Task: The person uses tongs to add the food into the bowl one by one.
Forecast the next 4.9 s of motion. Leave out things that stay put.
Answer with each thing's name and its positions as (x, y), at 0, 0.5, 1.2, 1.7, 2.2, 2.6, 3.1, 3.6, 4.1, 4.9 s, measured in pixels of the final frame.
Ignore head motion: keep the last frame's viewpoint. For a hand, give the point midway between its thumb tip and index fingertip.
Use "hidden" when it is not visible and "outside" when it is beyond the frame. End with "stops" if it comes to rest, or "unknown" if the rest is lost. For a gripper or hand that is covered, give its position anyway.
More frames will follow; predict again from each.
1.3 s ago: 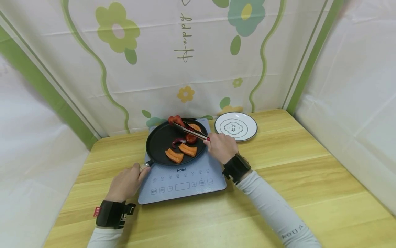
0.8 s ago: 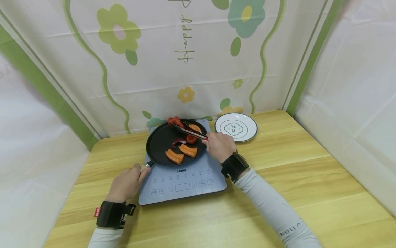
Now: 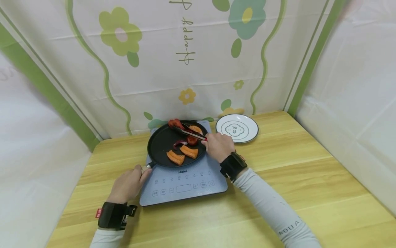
red-handled metal tongs: (192, 134) (192, 134) (187, 139) (188, 139) (190, 139) (194, 139) (198, 139) (201, 139) (203, 137) (210, 135)
red chicken wing: (176, 124) (175, 125) (172, 131) stops
right hand: (206, 144) (206, 143) (201, 149) (202, 149) (205, 149) (208, 150) (212, 149) (214, 152) (216, 151) (223, 149)

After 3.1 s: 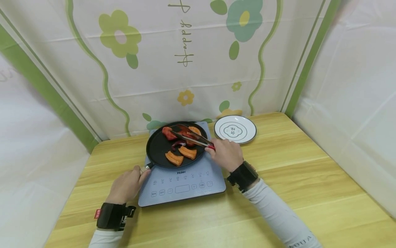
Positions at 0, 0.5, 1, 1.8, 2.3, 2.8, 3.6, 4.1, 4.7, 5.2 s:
red-handled metal tongs: (196, 139) (199, 139) (201, 138) (208, 135) (211, 134) (215, 133) (223, 132) (228, 131) (234, 130) (238, 131)
right hand: (210, 150) (213, 152) (215, 152) (221, 150) (224, 148) (227, 147) (235, 145) (240, 145) (246, 144) (249, 145)

